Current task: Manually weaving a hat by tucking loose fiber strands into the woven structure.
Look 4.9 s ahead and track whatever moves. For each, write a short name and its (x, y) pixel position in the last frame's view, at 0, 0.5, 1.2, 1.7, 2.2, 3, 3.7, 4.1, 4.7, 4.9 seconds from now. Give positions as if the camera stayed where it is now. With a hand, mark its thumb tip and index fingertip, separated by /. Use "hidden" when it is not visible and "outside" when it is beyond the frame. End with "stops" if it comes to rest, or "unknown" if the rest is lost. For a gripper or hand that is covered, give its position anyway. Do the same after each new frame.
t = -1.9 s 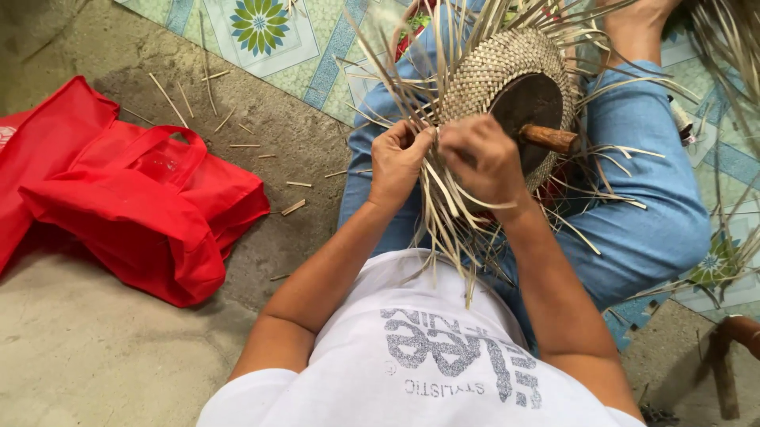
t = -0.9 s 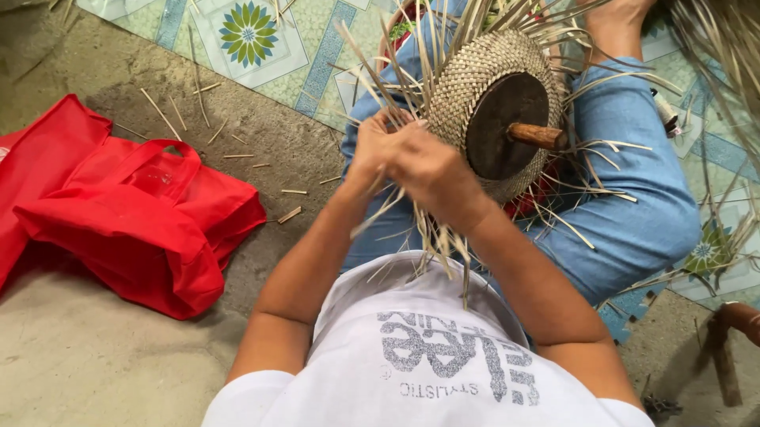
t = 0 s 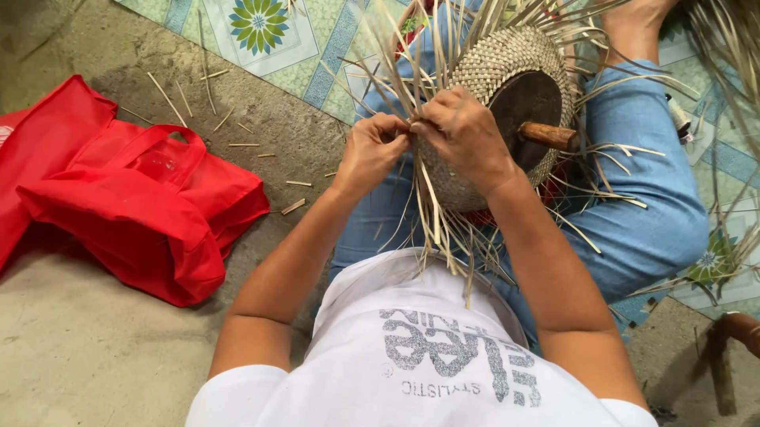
left hand: (411, 137)/(414, 134) (414, 138)/(418, 130) (414, 129)/(417, 129) (416, 130)/(419, 120) (424, 128)/(427, 121) (421, 125)/(426, 114) (427, 125)/(430, 114) (437, 119)/(437, 125) stops
right hand: (416, 123)/(422, 123) (415, 116)/(414, 122) (430, 141)/(421, 137) (424, 116)/(425, 107) (432, 116)/(432, 111) (431, 118)/(427, 112) (434, 115)/(430, 107) (443, 108)/(432, 111) (446, 135)/(435, 124) (451, 175)/(439, 172)

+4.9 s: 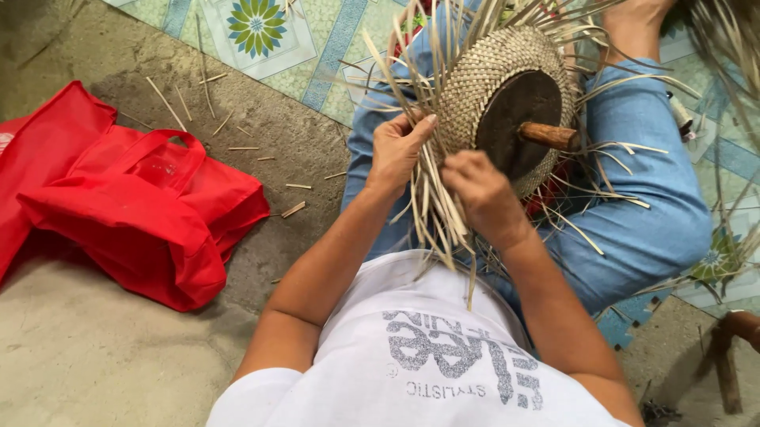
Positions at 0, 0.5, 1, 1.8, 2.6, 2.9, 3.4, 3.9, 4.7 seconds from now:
partly woven straw hat on wooden mold: (505, 114) (506, 125) (498, 138) (501, 134) (514, 114) (501, 129) (502, 127) (502, 128) (509, 117)
left hand: (432, 121)/(430, 126) (443, 128)/(433, 124) (440, 127)/(436, 117) (416, 140)/(411, 142) (416, 133)/(427, 127) (425, 144)/(428, 138) (427, 149)/(433, 140) (428, 142)/(434, 142) (436, 123)/(441, 130)
right hand: (447, 178)/(435, 176) (453, 138)/(444, 121) (436, 123)/(438, 118) (449, 149)/(429, 129) (424, 123)/(428, 119) (427, 130)/(428, 128) (423, 132)/(420, 130) (429, 125)/(425, 126) (446, 118)/(435, 117)

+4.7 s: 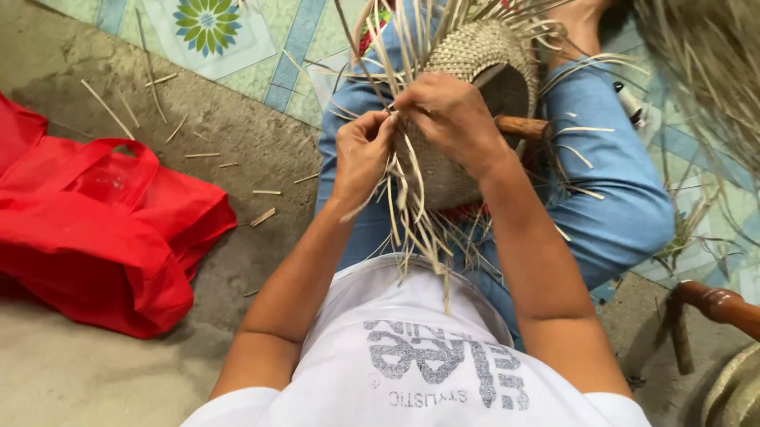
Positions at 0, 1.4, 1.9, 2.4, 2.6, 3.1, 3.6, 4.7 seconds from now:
partly woven straw hat on wooden mold: (469, 111) (454, 116) (453, 119) (452, 119) (453, 118) (458, 116) (462, 114) (446, 112)
left hand: (395, 119)/(401, 127) (392, 122)/(393, 113) (398, 108)/(403, 115) (398, 115)/(400, 104) (395, 115)/(399, 114) (400, 113)/(407, 118) (399, 140)/(403, 141) (389, 120)/(382, 121)
right hand: (404, 115)/(393, 115) (406, 108)/(406, 97) (404, 115)/(400, 111) (402, 95)/(409, 93) (407, 139)/(410, 140) (501, 146)/(526, 125) (510, 118)/(503, 121) (361, 156)/(359, 159)

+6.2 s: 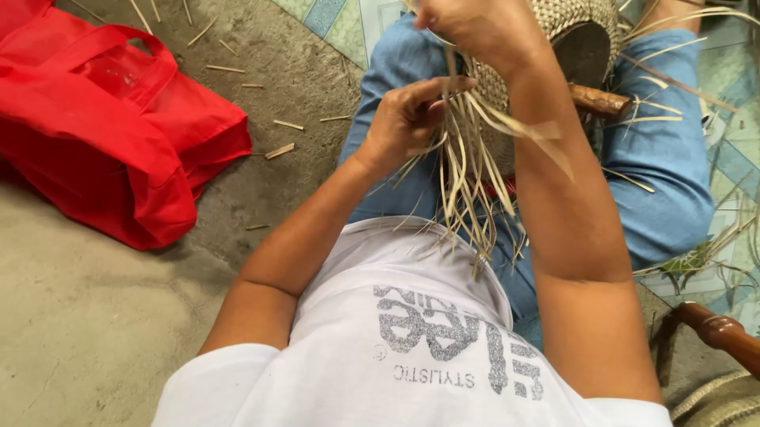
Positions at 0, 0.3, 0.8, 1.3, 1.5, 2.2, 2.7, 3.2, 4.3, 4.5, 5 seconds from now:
partly woven straw hat on wooden mold: (540, 74) (525, 73) (523, 75) (524, 77) (523, 76) (531, 82) (530, 80) (534, 79) (541, 84) (533, 84) (535, 78)
left hand: (442, 112)/(462, 87) (434, 87)/(435, 64) (438, 80)/(438, 80) (439, 76)/(440, 89) (438, 84)/(442, 87) (447, 86)/(446, 79) (448, 92)/(451, 88) (446, 99)/(451, 89) (452, 102)/(451, 90) (447, 106)/(453, 90) (461, 87)/(459, 93)
right hand: (424, 10)/(416, 16) outside/(503, 23) (477, 113)/(492, 60) (463, 90)/(467, 42) (441, 92)/(440, 87) (448, 71)/(459, 71) (445, 78)/(450, 78) (445, 85)/(444, 77) (451, 77)/(457, 55) (459, 115)/(461, 106) (451, 44)/(451, 42)

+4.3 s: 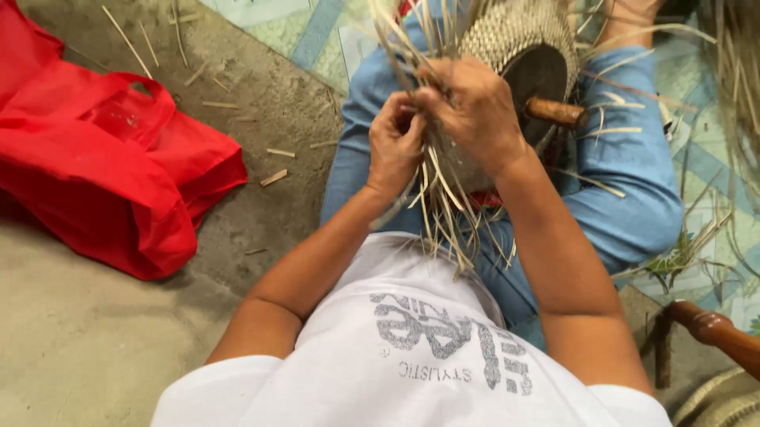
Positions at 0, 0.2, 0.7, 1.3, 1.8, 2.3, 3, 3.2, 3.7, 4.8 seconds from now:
partly woven straw hat on wooden mold: (505, 93) (497, 93) (497, 87) (499, 78) (504, 95) (511, 97) (507, 91) (501, 93) stops
left hand: (428, 115)/(425, 105) (423, 119)/(427, 105) (433, 101)/(432, 107) (426, 93)/(433, 99) (433, 110)/(433, 111) (432, 103)/(433, 111) (440, 114)/(440, 95) (445, 103)/(432, 72) (436, 104)/(434, 93) (419, 110)/(426, 105)
right hand: (421, 93)/(424, 73) (433, 126)/(433, 118) (417, 64)/(416, 62) (441, 119)/(436, 111) (415, 83)/(416, 79) (442, 131)/(437, 122) (436, 105)/(436, 79) (444, 92)/(446, 88) (361, 193)/(347, 186) (434, 101)/(434, 90)

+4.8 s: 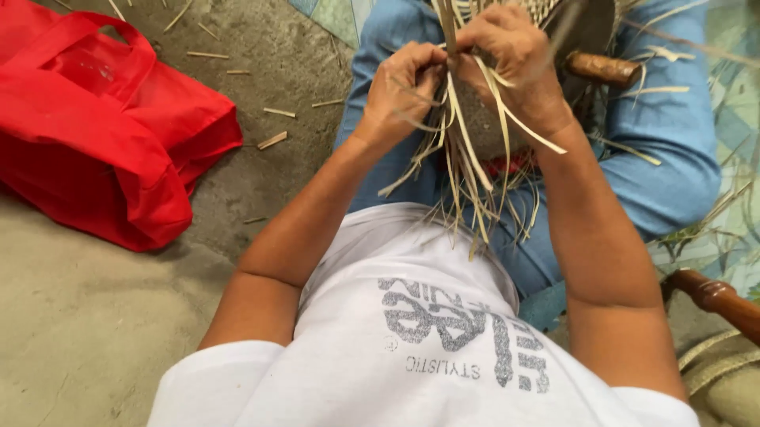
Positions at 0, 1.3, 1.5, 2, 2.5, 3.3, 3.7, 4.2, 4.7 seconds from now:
partly woven straw hat on wooden mold: (534, 57) (528, 54) (529, 53) (535, 53) (532, 46) (543, 36) (546, 42) (532, 38) (535, 39)
left hand: (436, 69)/(445, 64) (447, 67)/(448, 48) (445, 74)/(445, 57) (453, 72)/(457, 70) (438, 67)/(436, 56) (437, 49)/(437, 61) (443, 41)/(438, 54) (437, 42)/(440, 44) (433, 28)/(439, 31)
right hand: (456, 59)/(457, 45) (430, 38)/(430, 17) (451, 62)/(450, 49) (450, 49)/(443, 46) (440, 66)/(440, 59) (443, 24)/(446, 18) (454, 62)/(456, 61) outside (458, 33)/(446, 28)

